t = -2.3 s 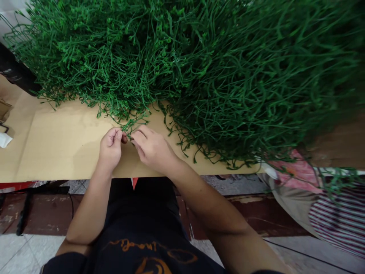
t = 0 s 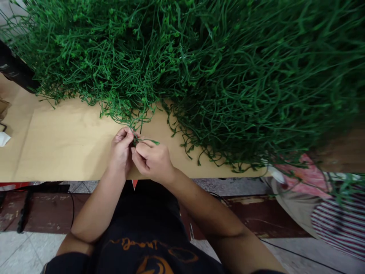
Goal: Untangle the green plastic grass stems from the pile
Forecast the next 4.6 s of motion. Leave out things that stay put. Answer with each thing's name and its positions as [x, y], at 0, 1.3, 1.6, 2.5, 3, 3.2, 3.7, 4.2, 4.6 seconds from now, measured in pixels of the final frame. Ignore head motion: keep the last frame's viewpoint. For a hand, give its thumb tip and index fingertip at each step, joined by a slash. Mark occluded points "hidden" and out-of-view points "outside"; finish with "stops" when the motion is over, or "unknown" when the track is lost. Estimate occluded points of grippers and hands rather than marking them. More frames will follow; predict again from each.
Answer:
small tangle of green plastic stems: [136, 132] [136, 129] [129, 129] [136, 126] [138, 127] stops
green plastic grass stem: [147, 142] [156, 132] [145, 155] hidden hidden hidden hidden hidden hidden
left hand: [136, 131]/[131, 136] [136, 123]/[134, 130] [131, 122]/[129, 131] [132, 122]/[130, 127] [135, 124]/[134, 128] [134, 124]/[133, 129] [137, 124]/[135, 127] [141, 126]/[140, 131] [143, 127]/[138, 133]
right hand: [135, 147]/[141, 158] [150, 126]/[140, 133] [141, 138]/[141, 154] unknown

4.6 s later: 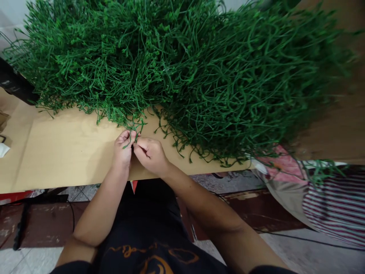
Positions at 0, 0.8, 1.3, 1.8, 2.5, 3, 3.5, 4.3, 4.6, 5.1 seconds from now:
small tangle of green plastic stems: [135, 132] [137, 132] [140, 131] [142, 133] [122, 132] [138, 128] [142, 128] [147, 129] [144, 128] [148, 130]
green plastic grass stem: hidden [149, 130] [158, 129] [164, 131] [116, 204] hidden hidden hidden hidden hidden
left hand: [137, 131]/[133, 137] [141, 129]/[139, 136] [136, 129]/[138, 133] [142, 131]/[140, 135] [128, 132]/[126, 130] [135, 128]/[138, 133] [141, 131]/[142, 136] [142, 133]/[144, 138] [143, 135]/[145, 140] [141, 139]/[143, 140]
right hand: [135, 145]/[144, 155] [142, 132]/[139, 138] [155, 125]/[144, 131] [162, 124]/[148, 133] [116, 189]/[126, 193] unknown

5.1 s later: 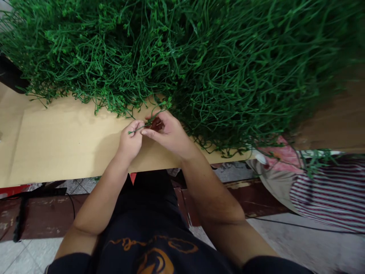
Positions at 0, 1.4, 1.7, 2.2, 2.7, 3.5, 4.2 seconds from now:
small tangle of green plastic stems: [150, 119] [148, 120] [150, 119] [149, 120] [152, 121] [160, 135] [152, 128]
green plastic grass stem: hidden hidden hidden hidden [167, 112] [149, 111] [158, 108]
left hand: [142, 129]/[144, 131] [148, 126]/[150, 133] [147, 125]/[148, 133] [145, 120]/[147, 131] [147, 124]/[150, 133] [158, 137]/[154, 147] [147, 124]/[145, 136]
right hand: [140, 133]/[147, 122] [146, 122]/[150, 123] [149, 117]/[155, 122] [148, 115]/[149, 119] [150, 121]/[143, 119] [152, 107]/[156, 111] [149, 127]/[147, 119]

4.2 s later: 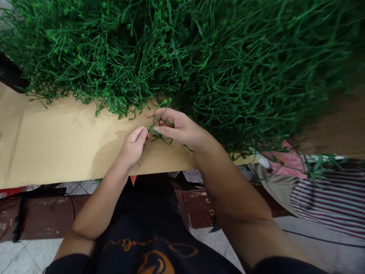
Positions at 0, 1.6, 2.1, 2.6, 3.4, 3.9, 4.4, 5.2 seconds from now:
small tangle of green plastic stems: [155, 131] [123, 202] hidden hidden hidden hidden hidden hidden
green plastic grass stem: [163, 110] [179, 80] hidden hidden hidden hidden hidden hidden
tangled bunch of green plastic stems: hidden hidden hidden hidden hidden outside [117, 78] [126, 140]
left hand: [150, 126]/[147, 139] [113, 190]/[110, 202] [46, 194]/[51, 194] [48, 158]/[56, 159] [119, 113]/[122, 120] [117, 111]/[121, 118] [115, 108]/[119, 113] [117, 132]/[115, 124]
right hand: [152, 130]/[150, 121] [177, 86]/[167, 95] unknown

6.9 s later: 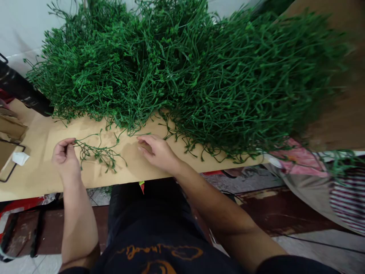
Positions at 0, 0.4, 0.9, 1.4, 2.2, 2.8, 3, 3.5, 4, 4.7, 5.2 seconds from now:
tangled bunch of green plastic stems: [99, 154] [80, 149] [90, 147] stops
small bunch of green plastic stems: hidden [125, 139] [130, 138] [122, 145] [135, 146] [132, 147] [133, 147] [131, 143] [131, 144] [124, 146] [128, 146]
green plastic grass stem: hidden hidden hidden hidden hidden hidden hidden hidden [134, 139] [127, 164] hidden
left hand: [71, 144]/[73, 140] [104, 142]/[105, 133] [117, 145]/[119, 143] [101, 143]/[106, 141] [131, 142]/[133, 139] [128, 139]/[130, 139] [131, 141]/[132, 139] [128, 139]/[131, 137] [125, 138]/[127, 138] [117, 130]/[118, 136] [125, 136]/[126, 140]
right hand: [140, 148]/[136, 141] [140, 146]/[137, 142] [144, 139]/[139, 128] [140, 137]/[138, 130] [139, 138]/[137, 140] [137, 143]/[134, 138] [137, 141]/[136, 138] [137, 139]/[140, 142] [135, 143]/[140, 149] [131, 169]/[136, 175] [172, 104]/[165, 97]

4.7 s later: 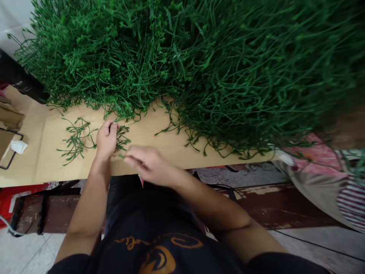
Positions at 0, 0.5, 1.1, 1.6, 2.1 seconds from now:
small bunch of green plastic stems: [121, 137] [126, 138] [127, 137] [123, 136] [130, 133]
green plastic grass stem: hidden hidden [130, 129] [122, 163] hidden
left hand: [114, 120]/[115, 127] [123, 127]/[123, 130] [124, 130]/[125, 131] [116, 121]/[118, 127] [123, 130]/[126, 124]
right hand: [125, 163]/[130, 169] [174, 89]/[167, 81] [129, 130]/[134, 136] [125, 166]/[134, 173] [195, 74]/[183, 68]

